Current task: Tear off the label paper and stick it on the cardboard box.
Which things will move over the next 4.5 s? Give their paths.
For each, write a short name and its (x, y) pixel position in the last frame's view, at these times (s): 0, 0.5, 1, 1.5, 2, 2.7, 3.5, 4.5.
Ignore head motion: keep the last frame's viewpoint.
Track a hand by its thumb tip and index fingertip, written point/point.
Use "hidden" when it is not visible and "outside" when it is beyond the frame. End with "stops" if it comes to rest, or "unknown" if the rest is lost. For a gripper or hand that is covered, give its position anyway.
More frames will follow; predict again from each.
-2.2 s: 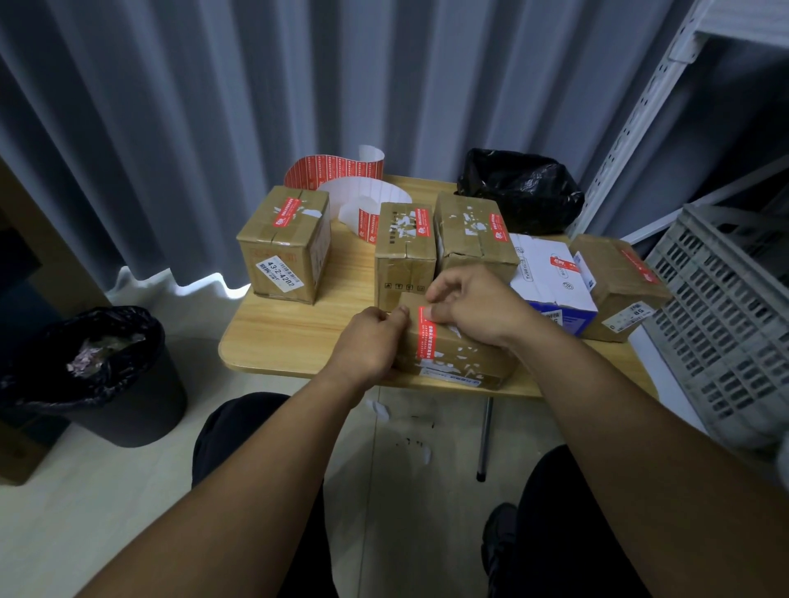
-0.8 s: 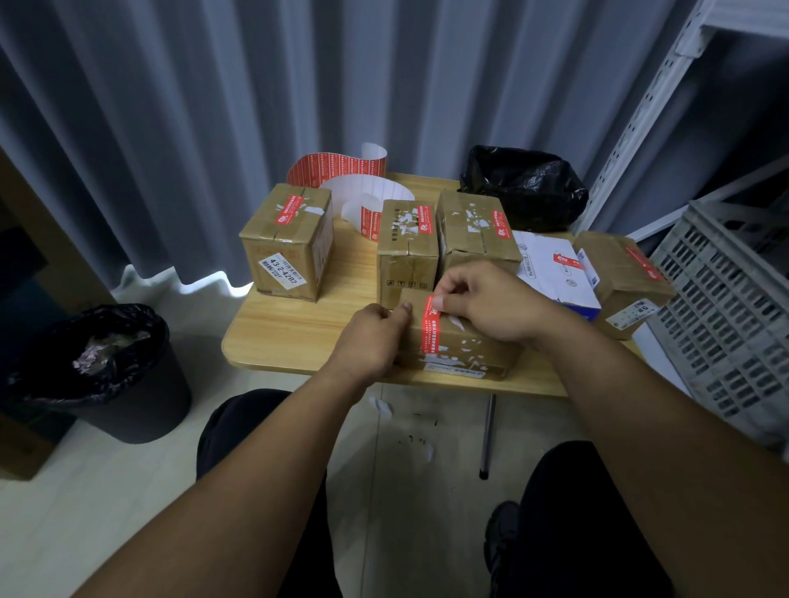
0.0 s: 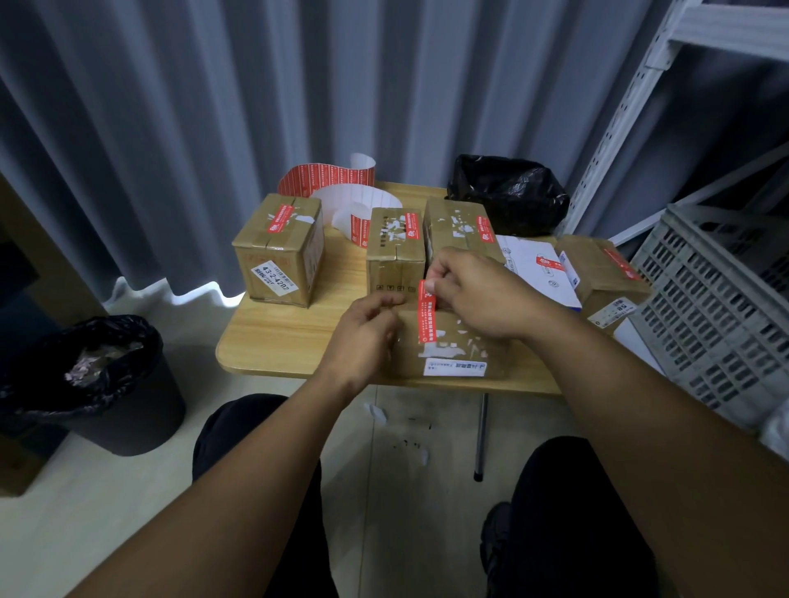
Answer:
red label sticker: (427, 312) (423, 301) (429, 299) (428, 295) (434, 266) (443, 269) (461, 276) (448, 314)
left hand: (399, 319)/(412, 300) (424, 384)/(406, 291) (423, 388)/(418, 299) (427, 385)/(412, 296) (428, 378)/(411, 294) (437, 286)/(409, 288) (434, 285)/(433, 295) (420, 309)/(417, 313)
right hand: (424, 276)/(428, 287) (429, 267)/(430, 280) (434, 261)/(433, 275) (432, 259)/(433, 272) (438, 233)/(440, 247) (451, 246)/(451, 259) (483, 248)/(484, 247) (465, 298)/(469, 308)

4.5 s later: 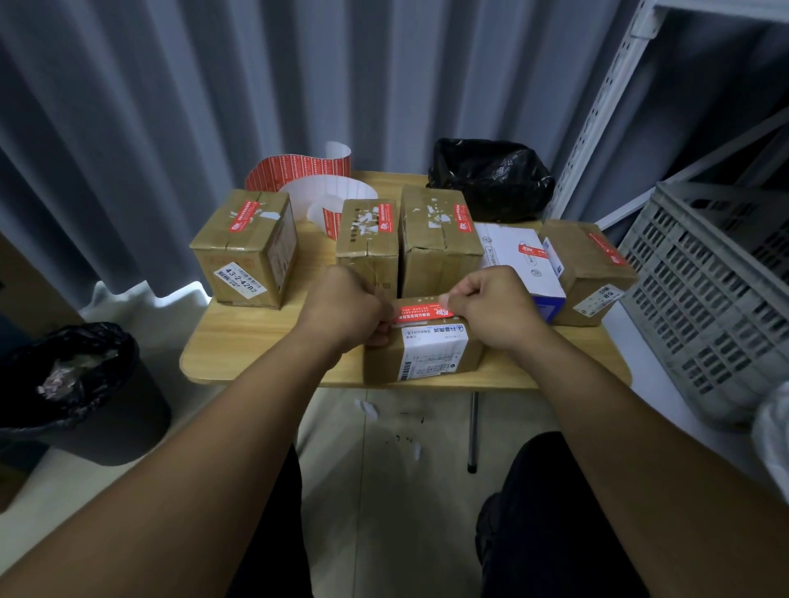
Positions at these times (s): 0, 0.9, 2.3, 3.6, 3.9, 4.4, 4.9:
left hand: (392, 307)/(390, 312) (393, 316)/(386, 323) (399, 317)/(389, 322) (391, 314)/(386, 320) (387, 315)/(387, 319) (360, 311)/(368, 312) (365, 310)/(369, 312)
right hand: (441, 294)/(446, 304) (442, 304)/(449, 312) (457, 309)/(467, 309) (441, 303)/(470, 303) (420, 305)/(475, 300) (388, 307)/(480, 293) (387, 312)/(482, 296)

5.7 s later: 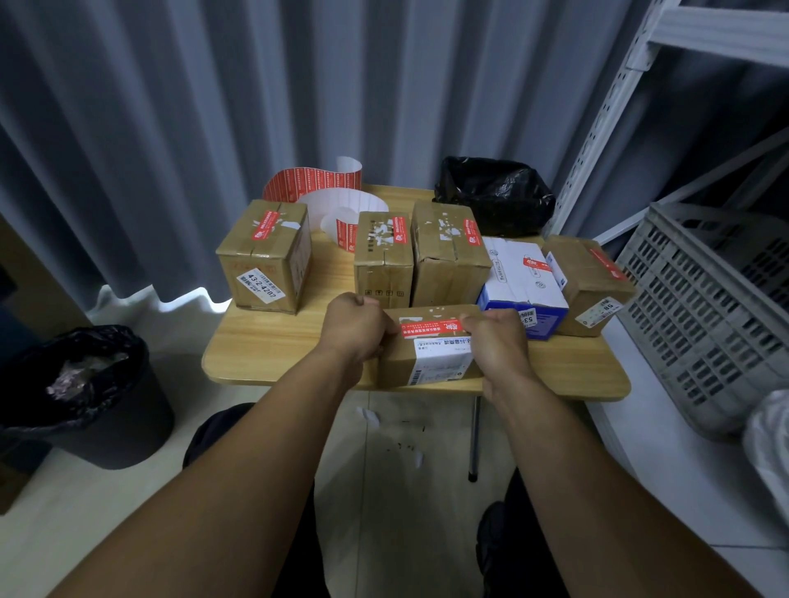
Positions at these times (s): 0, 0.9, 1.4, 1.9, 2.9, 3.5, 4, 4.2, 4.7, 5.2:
small flat cardboard box with white shipping label: (430, 345) (414, 306) (345, 248) (324, 261) (333, 285) (328, 278) (329, 274) (327, 272) stops
red label sticker: (433, 327) (405, 305) (344, 247) (322, 242) (334, 264) (328, 261) (329, 254) stops
left hand: (390, 319)/(382, 305) (388, 322)/(377, 306) (305, 302)/(304, 279) (287, 285)/(290, 284) (309, 276)/(295, 287) (312, 273)/(294, 290) (311, 271)/(303, 285) (314, 284)/(316, 285) (359, 269)/(357, 265) (376, 251)/(368, 259)
right hand: (464, 311)/(474, 316) (425, 273)/(458, 262) (345, 205)/(353, 197) (337, 217)/(353, 202) (381, 232)/(365, 226) (401, 219)/(377, 214) (370, 233)/(370, 242) (370, 240)/(368, 248) (397, 245)/(379, 252) (396, 214)/(388, 214)

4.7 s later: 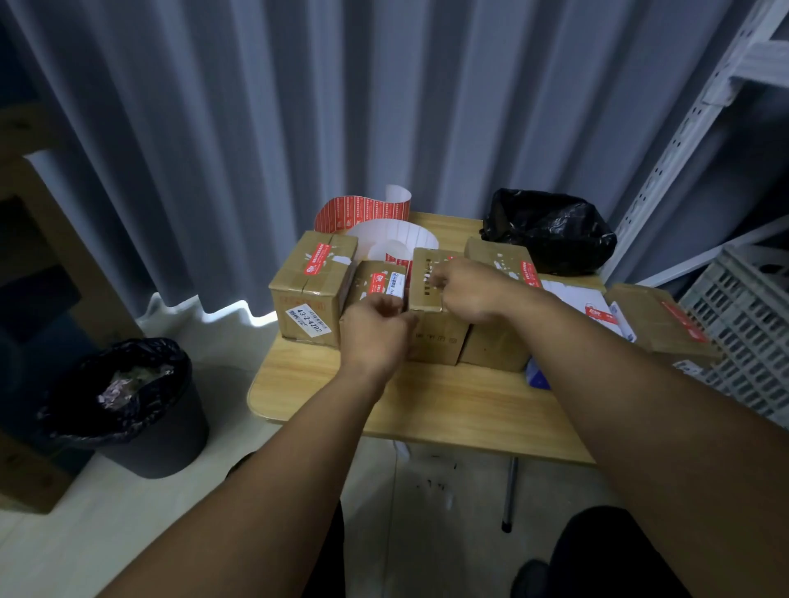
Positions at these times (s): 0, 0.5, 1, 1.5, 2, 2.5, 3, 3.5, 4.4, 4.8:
cardboard box with heart logo: (438, 307) (439, 287) (446, 294) (489, 338) (548, 485) (540, 445) (529, 425) (527, 424) stops
red label sticker piece: (455, 263) (458, 265) (460, 267) (485, 251) (509, 323) (525, 368) (513, 369) (505, 369) (507, 374) (507, 375)
left hand: (412, 315)/(411, 312) (430, 296)/(421, 304) (419, 317)/(414, 309) (412, 297)/(417, 299) (430, 308)/(429, 314) (515, 369)/(449, 319) (494, 365)/(442, 322) (478, 346)/(447, 321) (463, 334)/(442, 326) (462, 335)/(438, 322)
right hand: (452, 290)/(432, 295) (451, 255)/(442, 253) (464, 234)/(446, 245) (500, 218)/(474, 228) (524, 297)/(533, 302) (553, 352)/(556, 355) (537, 367)/(527, 361) (529, 368)/(529, 367) (526, 373)/(527, 372) (525, 374)/(525, 379)

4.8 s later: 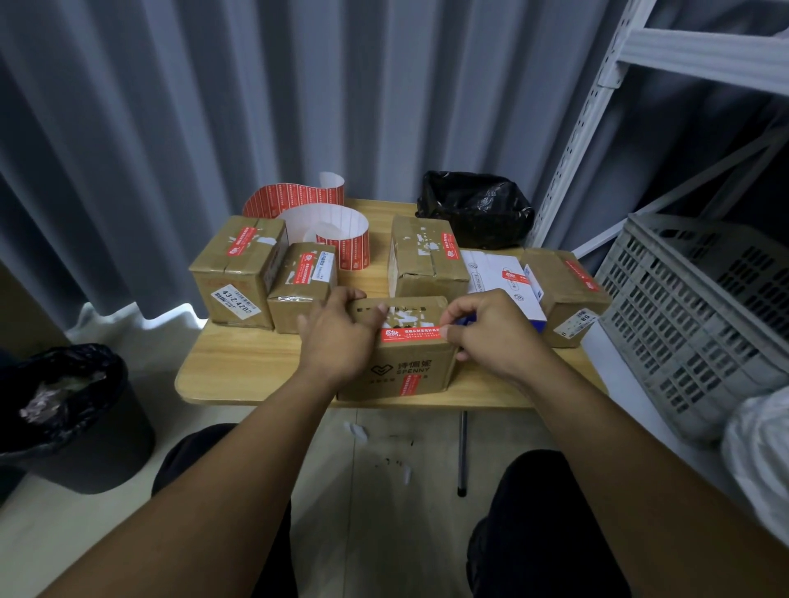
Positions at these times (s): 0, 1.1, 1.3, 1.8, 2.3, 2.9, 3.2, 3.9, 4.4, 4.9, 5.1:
red label sticker piece: (425, 333) (424, 332) (422, 332) (425, 331) (428, 331) (419, 329) (419, 325) (408, 325) (422, 308) (421, 285) (409, 284)
left hand: (381, 299)/(361, 291) (380, 299)/(362, 292) (380, 298)/(361, 291) (380, 299)/(361, 290) (381, 299)/(361, 290) (380, 299)/(361, 291) (380, 299)/(361, 291) (378, 298)/(363, 292) (360, 289)/(364, 288) (370, 296)/(348, 287) (386, 331)/(355, 287)
right hand: (439, 329)/(437, 331) (437, 319)/(446, 330) (436, 318)/(445, 328) (438, 324)/(438, 329) (441, 316)/(452, 332) (419, 312)/(430, 308) (412, 330)/(417, 328) (417, 317)/(415, 322) (413, 299)/(427, 302) (431, 295)/(419, 288) (422, 290)/(413, 285)

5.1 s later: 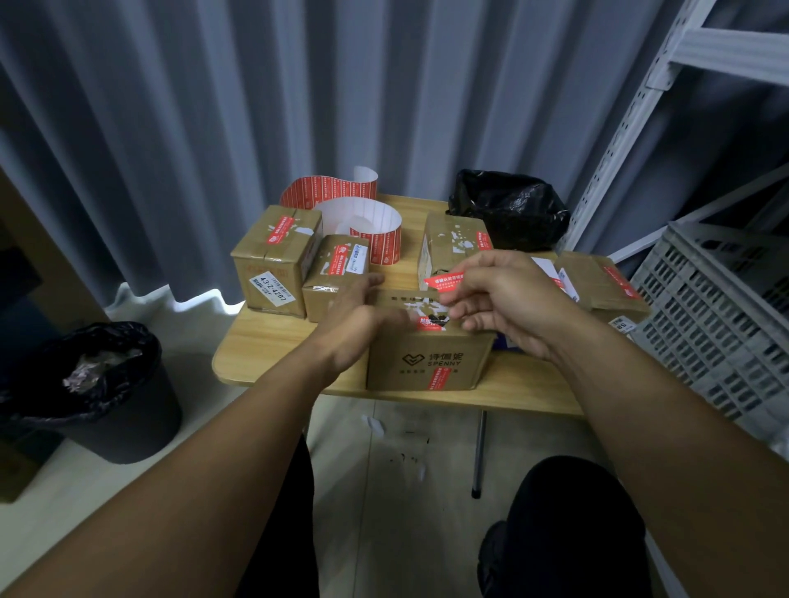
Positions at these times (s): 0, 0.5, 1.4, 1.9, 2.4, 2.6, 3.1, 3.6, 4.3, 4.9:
red label sticker piece: (446, 281) (435, 277) (433, 267) (395, 258) (377, 271) (382, 280) (371, 287) stops
left hand: (423, 326)/(390, 281) (422, 272)/(423, 273) (428, 273)/(437, 257) (391, 250)/(388, 256) (406, 284)/(393, 264) (405, 315)/(391, 270) (398, 320)/(378, 276) stops
right hand: (460, 288)/(450, 282) (446, 278)/(432, 274) (433, 265)/(446, 258) (433, 305)/(429, 298) (421, 328)/(413, 318) (421, 334)/(413, 324) (423, 337)/(413, 327) (422, 330)/(416, 322) (413, 322)/(419, 327) (415, 328)/(407, 327)

